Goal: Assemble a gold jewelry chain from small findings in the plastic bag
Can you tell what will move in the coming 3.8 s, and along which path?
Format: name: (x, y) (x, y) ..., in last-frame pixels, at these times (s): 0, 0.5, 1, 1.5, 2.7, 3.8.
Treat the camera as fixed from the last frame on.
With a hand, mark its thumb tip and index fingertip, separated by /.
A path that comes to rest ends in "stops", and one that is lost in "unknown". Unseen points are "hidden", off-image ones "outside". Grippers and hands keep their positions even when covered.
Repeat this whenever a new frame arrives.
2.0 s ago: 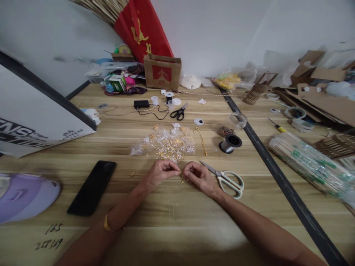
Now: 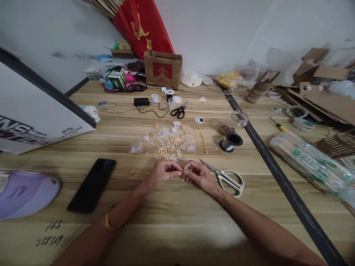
short gold beaded chain: (183, 178) (183, 178) (182, 178) (182, 177) (189, 183) (180, 179)
left hand: (183, 175)/(182, 172) (184, 174)/(182, 174) (183, 173)/(180, 174) (180, 173)/(178, 174) (184, 175)/(182, 175) (184, 185)/(178, 185)
right hand: (184, 171)/(185, 174) (184, 172)/(185, 175) (184, 171)/(185, 175) (186, 168)/(186, 171) (182, 179)/(182, 178) (182, 180)/(183, 181)

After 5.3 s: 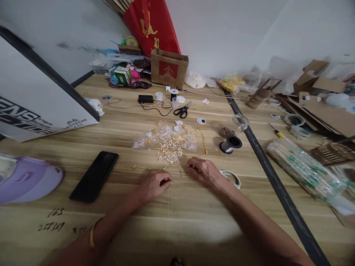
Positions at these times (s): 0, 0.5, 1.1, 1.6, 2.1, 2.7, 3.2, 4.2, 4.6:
left hand: (170, 182)/(171, 184) (172, 181)/(173, 184) (177, 181)/(178, 184) (179, 179)/(179, 182) (179, 177)/(179, 182) (178, 178)/(178, 182) (177, 178)/(178, 181) (177, 175)/(176, 175) (177, 175)/(175, 174)
right hand: (191, 168)/(189, 171) (194, 169)/(192, 171) (192, 175)/(191, 177) (197, 167)/(197, 170) (202, 171)/(196, 164) (182, 178)/(179, 179) stops

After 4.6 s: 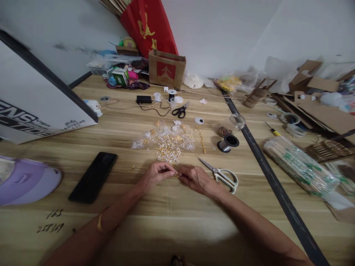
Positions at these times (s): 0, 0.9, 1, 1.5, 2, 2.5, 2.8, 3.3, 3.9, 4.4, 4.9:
left hand: (176, 174)/(174, 174) (176, 182)/(175, 187) (174, 181)/(174, 186) (172, 179)/(171, 183) (175, 177)/(176, 181) (175, 178)/(176, 182) (175, 178)/(174, 183) (177, 178)/(175, 182) stops

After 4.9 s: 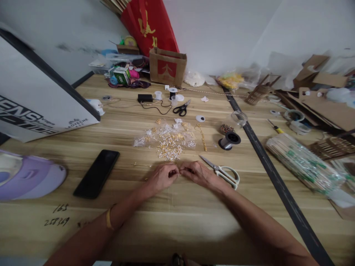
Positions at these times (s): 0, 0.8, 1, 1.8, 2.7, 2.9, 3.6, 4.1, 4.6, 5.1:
left hand: (176, 174)/(177, 178) (177, 175)/(179, 177) (177, 175)/(179, 177) (179, 171)/(180, 173) (183, 171)/(181, 171) (184, 171)/(182, 172) (182, 173)/(182, 173) stops
right hand: (182, 173)/(181, 175) (183, 169)/(186, 174) (183, 167)/(186, 172) (183, 168)/(185, 172) (184, 167)/(185, 172) (185, 170)/(186, 170) (190, 170)/(190, 173) (191, 170)/(193, 173) (192, 172)/(188, 173) (192, 175)/(183, 174)

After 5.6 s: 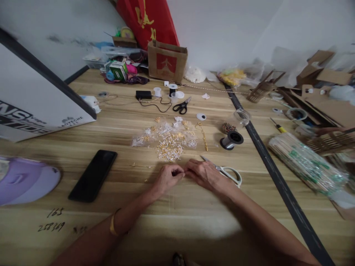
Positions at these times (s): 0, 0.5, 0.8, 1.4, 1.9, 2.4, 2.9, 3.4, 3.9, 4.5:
right hand: (186, 172)/(188, 173) (187, 170)/(186, 170) (193, 169)/(191, 169) (189, 175)/(188, 175) (188, 175)/(188, 178) (187, 176)/(188, 179) (184, 180)/(185, 182) (187, 177)/(188, 179) (189, 175)/(184, 172) (187, 178)/(181, 169)

